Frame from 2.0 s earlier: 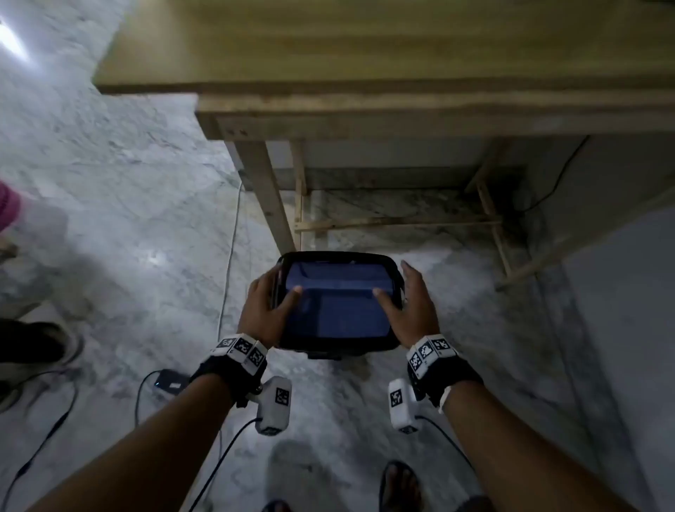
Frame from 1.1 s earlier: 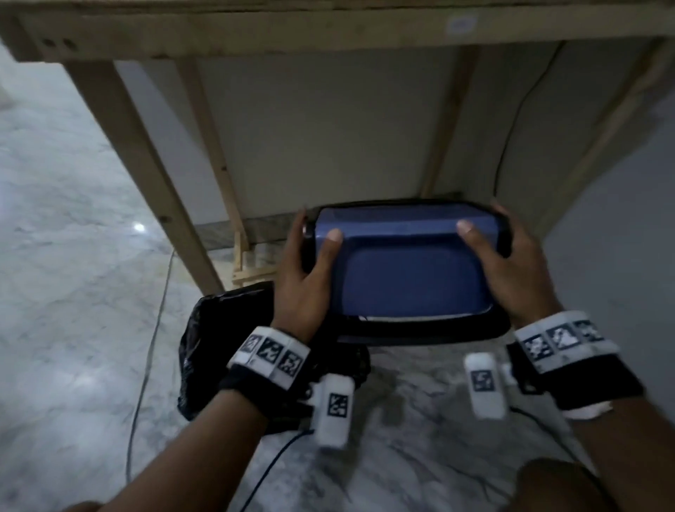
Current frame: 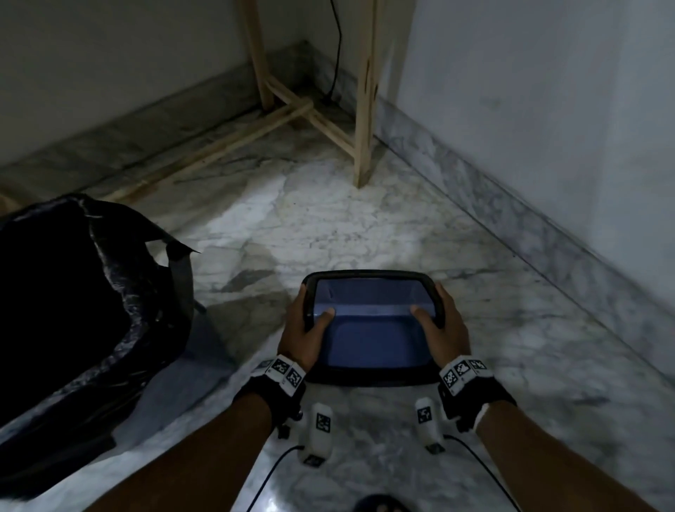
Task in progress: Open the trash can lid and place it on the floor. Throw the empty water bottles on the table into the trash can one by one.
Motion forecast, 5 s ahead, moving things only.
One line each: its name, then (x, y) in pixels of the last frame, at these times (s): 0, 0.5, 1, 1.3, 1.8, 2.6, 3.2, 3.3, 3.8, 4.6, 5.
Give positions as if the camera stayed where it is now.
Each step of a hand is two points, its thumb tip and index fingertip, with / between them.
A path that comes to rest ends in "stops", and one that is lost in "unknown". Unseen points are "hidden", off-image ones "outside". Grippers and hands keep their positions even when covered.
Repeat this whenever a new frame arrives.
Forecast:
blue trash can lid with black rim: (373, 327) (198, 225) stops
left hand: (333, 303)/(312, 278) (362, 191)/(332, 177) unknown
right hand: (414, 305)/(438, 282) (496, 160)/(506, 118) unknown

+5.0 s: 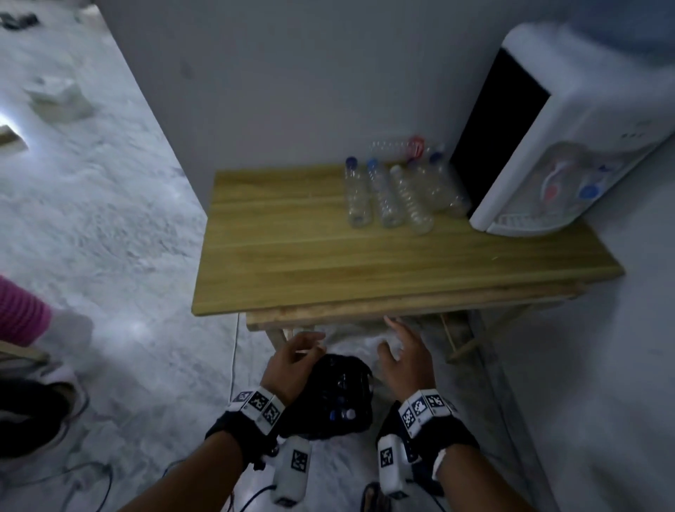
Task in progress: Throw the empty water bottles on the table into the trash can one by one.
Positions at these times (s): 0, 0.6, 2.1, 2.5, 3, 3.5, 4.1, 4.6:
clear bottle with dark blue cap: (356, 193) (356, 193) (299, 434) (300, 412) hidden hidden hidden hidden
clear bottle with light blue cap: (385, 194) (385, 194) (352, 420) (326, 402) hidden hidden hidden hidden
left hand: (325, 346)/(328, 340) (367, 209)/(357, 190) (297, 459)/(297, 424) (306, 401)/(298, 398) (301, 405)/(292, 406) (310, 378)/(307, 371) (395, 240)/(384, 221) (431, 222)/(404, 188)
right hand: (382, 340)/(384, 319) (380, 212)/(389, 186) (347, 460)/(350, 424) (320, 405)/(327, 389) (342, 399)/(350, 383) (362, 355)/(367, 332) (437, 223)/(447, 201) (422, 191)/(438, 165)

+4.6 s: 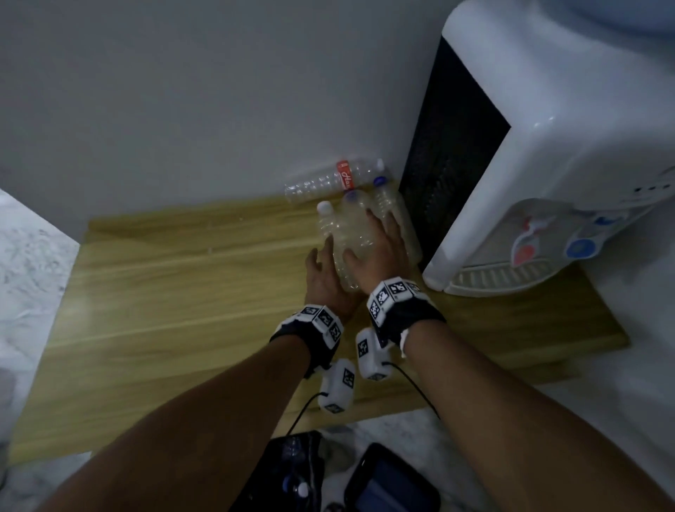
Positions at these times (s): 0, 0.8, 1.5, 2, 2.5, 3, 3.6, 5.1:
clear ribbed bottle with white cap: (337, 243) (258, 321) outside outside hidden hidden hidden hidden
clear ribbed bottle with blue cap: (360, 219) (359, 296) outside (287, 496) hidden hidden hidden hidden
clear bottle with red label: (333, 179) (333, 179) (333, 179) (333, 179) (333, 179) (333, 179) (333, 179) (225, 396)
clear ribbed bottle with blue cap: (397, 216) (397, 216) (397, 216) (397, 216) (397, 216) (397, 216) (397, 216) (330, 382)
left hand: (365, 289)/(329, 239) (235, 382)/(230, 322) outside outside outside/(218, 502) (253, 403)/(261, 376) (291, 230)/(297, 200) (174, 502)/(179, 435)
right hand: (347, 249)/(369, 209) (345, 362)/(364, 318) outside outside/(281, 495) (266, 504)/(278, 480) (313, 419)/(313, 397) (361, 253)/(384, 226) (307, 489)/(324, 432)

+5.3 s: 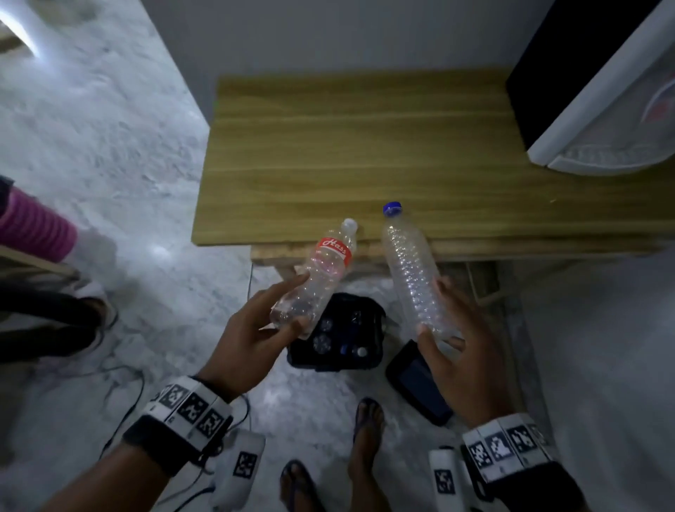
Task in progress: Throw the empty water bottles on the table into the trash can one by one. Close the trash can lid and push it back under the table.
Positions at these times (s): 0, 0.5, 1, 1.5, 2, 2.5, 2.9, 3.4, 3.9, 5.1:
blue trash can lid with black rim: (418, 382) (418, 382) (418, 382) (418, 382) (430, 397) (428, 387) (442, 389) (435, 365) (335, 342) (336, 340)
clear bottle with red label: (316, 280) (277, 368) (318, 332) (330, 341) (330, 341) (330, 341) (330, 341) (330, 341) hidden hidden
clear ribbed bottle with blue cap: (416, 274) (362, 372) (357, 347) (359, 333) (359, 333) (359, 333) (359, 333) hidden hidden hidden
left hand: (305, 320)/(306, 277) (280, 388)/(278, 365) (320, 349)/(304, 334) (362, 406)/(357, 388) (408, 398)/(403, 377) (421, 365)/(415, 346) (431, 368)/(428, 349) (410, 354)/(398, 328) (310, 341)/(292, 322) (307, 337)/(294, 319)
right hand: (422, 328)/(438, 282) (358, 394)/(361, 373) (348, 354)/(356, 342) (402, 395)/(407, 382) (451, 408)/(467, 400) (451, 395)/(469, 393) (470, 398)/(489, 395) (472, 380)/(498, 366) (362, 336)/(379, 317) (360, 328)/(372, 312)

